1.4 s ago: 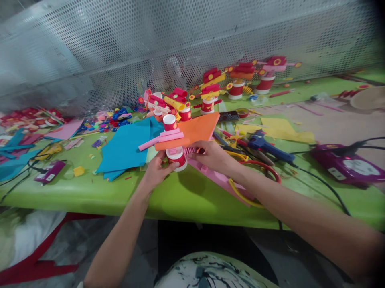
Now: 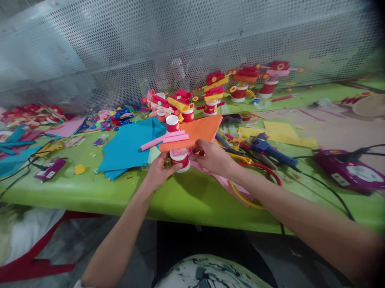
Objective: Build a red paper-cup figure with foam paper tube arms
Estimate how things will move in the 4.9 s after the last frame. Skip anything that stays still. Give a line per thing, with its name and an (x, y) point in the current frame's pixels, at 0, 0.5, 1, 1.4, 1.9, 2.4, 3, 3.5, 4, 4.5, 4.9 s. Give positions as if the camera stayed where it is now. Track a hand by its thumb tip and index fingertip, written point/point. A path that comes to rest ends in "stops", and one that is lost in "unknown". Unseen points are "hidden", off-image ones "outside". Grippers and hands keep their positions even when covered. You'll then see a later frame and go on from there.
pink accordion-folded foam piece: hidden hidden hidden hidden hidden hidden hidden (220, 176) (204, 179) (208, 177) (208, 175)
blue hot glue gun: (266, 148) (266, 148) (266, 148) (266, 148) (266, 148) (266, 148) (266, 148) (266, 148) (266, 148) (266, 148) (277, 140)
left hand: (184, 165)/(179, 151) (183, 165)/(179, 151) (183, 165)/(178, 151) (183, 166)/(177, 150) (169, 163)/(164, 146) (210, 173)/(207, 167) (206, 173)/(209, 164) (220, 179)/(220, 171) (211, 187)/(207, 174) (208, 178)/(207, 171) (213, 181)/(207, 167)
right hand: (191, 156)/(191, 151) (190, 157)/(189, 154) (196, 159)/(194, 142) (218, 152)/(209, 142) (259, 179)/(255, 179) (243, 177)/(248, 182) (270, 168)/(264, 167) (229, 182)/(223, 172) (231, 179)/(225, 174) (277, 159)/(277, 152) (282, 152)/(284, 140)

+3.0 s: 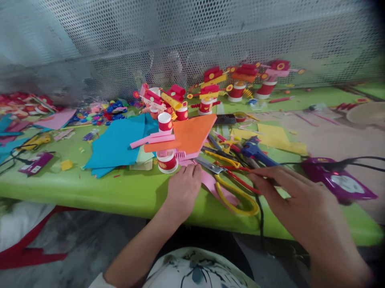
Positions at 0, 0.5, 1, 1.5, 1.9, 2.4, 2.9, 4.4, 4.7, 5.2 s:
pink accordion-folded foam piece: hidden (204, 181) (188, 183) (192, 180) (193, 179) (194, 179) (210, 189) (197, 178) (188, 172) (187, 174)
blue hot glue gun: (255, 152) (255, 152) (255, 152) (255, 152) (265, 145) (276, 177) (255, 180) (267, 193) (263, 206) (252, 202)
left hand: (194, 174)/(198, 165) (203, 184)/(205, 175) (193, 191)/(192, 177) (191, 183)/(192, 174) (196, 185)/(193, 170) (202, 186)/(195, 174) (216, 198)/(213, 183) (204, 185)/(197, 174) (195, 178)/(187, 170) (194, 181)/(187, 171)
right hand: (254, 175)/(249, 173) (212, 187)/(208, 176) (214, 184)/(209, 178) (265, 163)/(266, 156) (270, 157)/(273, 145) (240, 183)/(246, 184) (217, 193)/(225, 191) (239, 197)/(236, 206) (245, 218)/(241, 225) (237, 216)/(237, 225)

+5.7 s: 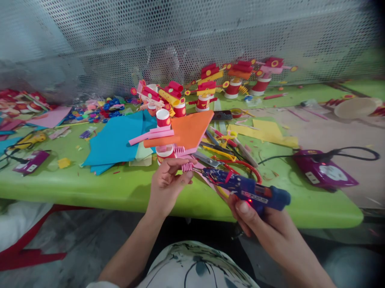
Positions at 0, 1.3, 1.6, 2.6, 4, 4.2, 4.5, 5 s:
blue hot glue gun: (247, 190) (250, 190) (279, 184) (285, 184) (243, 188) stops
left hand: (193, 173)/(188, 165) (192, 170)/(190, 162) (195, 172)/(192, 164) (191, 170)/(180, 152) (185, 169)/(182, 161) stops
right hand: (234, 203)/(237, 219) (238, 203)/(242, 222) (255, 190)/(238, 192) (266, 187)/(248, 193) (233, 198)/(236, 220) (233, 201)/(235, 221) (232, 199)/(237, 222) (232, 197)/(237, 221)

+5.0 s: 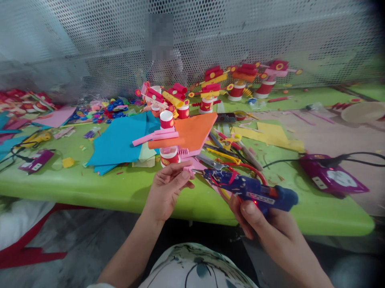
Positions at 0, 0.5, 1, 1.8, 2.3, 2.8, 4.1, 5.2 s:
pink accordion-folded foam piece: (189, 170) (186, 168) (186, 170) (176, 169) (153, 168) (151, 167) (153, 153) (157, 154)
blue hot glue gun: (251, 191) (249, 191) (247, 187) (266, 191) (237, 171) (260, 147) (261, 152) (261, 152)
left hand: (190, 172)/(189, 163) (188, 170)/(185, 162) (187, 171)/(186, 162) (177, 171)/(175, 162) (156, 171)/(153, 164) (153, 171)/(149, 163) (153, 156)/(149, 144) (157, 156)/(149, 141)
right hand: (238, 201)/(243, 225) (237, 202)/(242, 227) (234, 201)/(240, 224) (244, 196)/(234, 198) (236, 184)/(246, 165) (262, 151)/(268, 146) (175, 167)/(183, 160) (169, 162)/(181, 160)

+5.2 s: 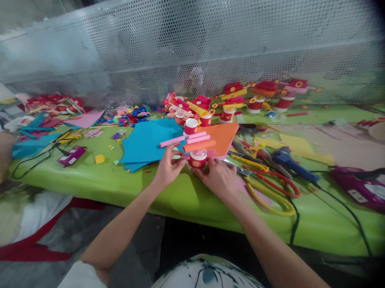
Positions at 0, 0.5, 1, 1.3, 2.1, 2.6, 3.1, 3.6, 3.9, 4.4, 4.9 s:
left hand: (187, 159)/(179, 145) (187, 159)/(180, 144) (188, 159)/(180, 143) (188, 159)/(179, 143) (188, 160)/(180, 143) (189, 160)/(181, 143) (189, 159)/(181, 142) (190, 161)/(180, 140) (191, 162)/(178, 141) (189, 161)/(183, 153) (191, 160)/(188, 157)

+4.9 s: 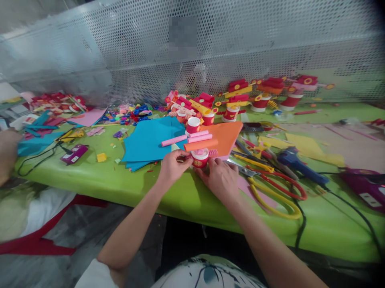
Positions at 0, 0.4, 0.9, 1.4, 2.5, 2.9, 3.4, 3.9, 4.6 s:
pink accordion-folded foam piece: (188, 158) (188, 158) (189, 158) (189, 159) (187, 158) (185, 158) (184, 157) (175, 157) (184, 169)
left hand: (193, 159)/(190, 157) (192, 160)/(189, 158) (191, 159)/(192, 156) (192, 160)/(190, 160) (191, 159)/(185, 156) (190, 162)/(181, 153) (188, 161)/(183, 154) (175, 158)/(173, 155) (188, 171)/(183, 160)
right hand: (198, 166)/(208, 167) (199, 167)/(208, 167) (199, 166)/(208, 167) (199, 166)/(208, 167) (198, 167)/(208, 166) (198, 168)/(208, 168) (200, 170)/(208, 166) (232, 175)/(232, 168) (331, 178)/(340, 169)

